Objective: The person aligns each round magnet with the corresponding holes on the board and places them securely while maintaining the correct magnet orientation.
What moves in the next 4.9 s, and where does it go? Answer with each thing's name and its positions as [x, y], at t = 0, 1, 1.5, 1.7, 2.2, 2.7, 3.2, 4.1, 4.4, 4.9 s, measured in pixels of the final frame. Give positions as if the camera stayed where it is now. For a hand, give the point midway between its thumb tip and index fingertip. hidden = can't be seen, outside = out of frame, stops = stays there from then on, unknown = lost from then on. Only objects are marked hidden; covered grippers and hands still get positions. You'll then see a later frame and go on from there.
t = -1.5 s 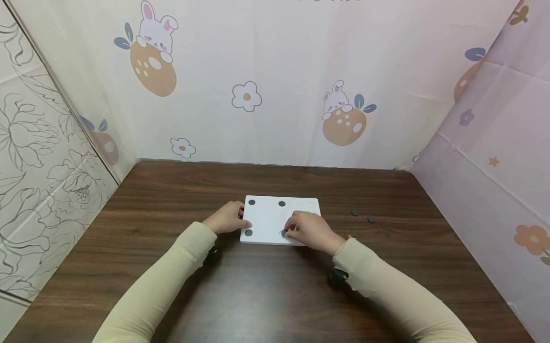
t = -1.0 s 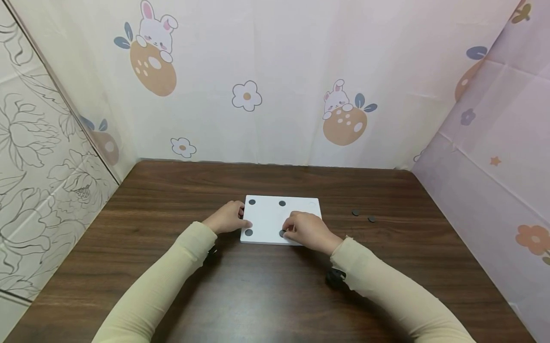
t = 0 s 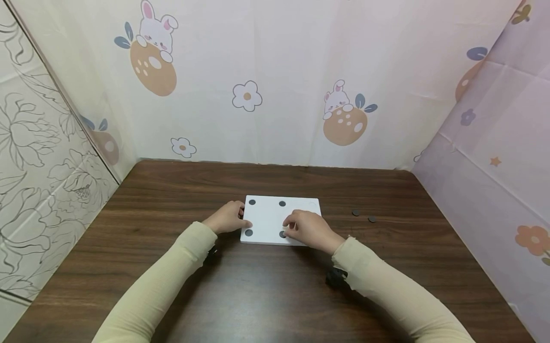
round dark magnet: [356, 212] hidden hidden hidden hidden [354, 212] [355, 213] [353, 212] [345, 207] [334, 204]
right hand: [293, 231] [326, 208] [347, 204] [354, 203] [362, 205] [364, 208] [364, 212] [363, 212] [356, 208] [345, 203]

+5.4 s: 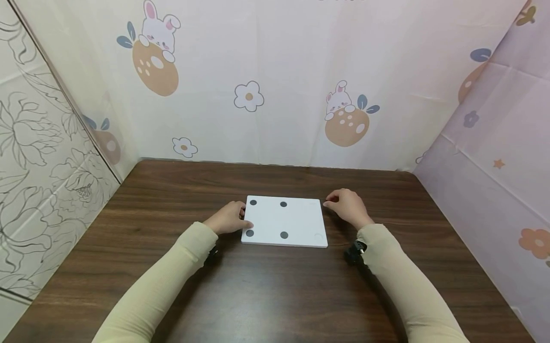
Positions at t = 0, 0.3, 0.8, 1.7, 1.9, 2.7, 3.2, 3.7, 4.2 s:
round dark magnet: [326, 202] [319, 202] [313, 204] stops
right hand: [335, 203] [328, 204] [322, 206] [324, 206] [326, 205] [353, 205] [372, 209] [382, 218] [384, 224]

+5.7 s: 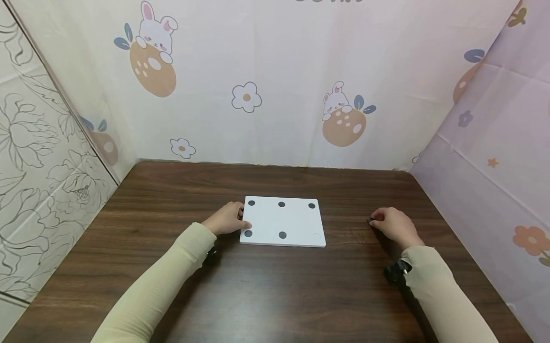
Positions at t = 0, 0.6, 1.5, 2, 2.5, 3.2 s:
round dark magnet: [370, 220] [366, 220] [337, 222] [322, 228] [317, 234] hidden
right hand: [380, 221] [376, 221] [346, 222] [333, 230] [328, 236] unknown

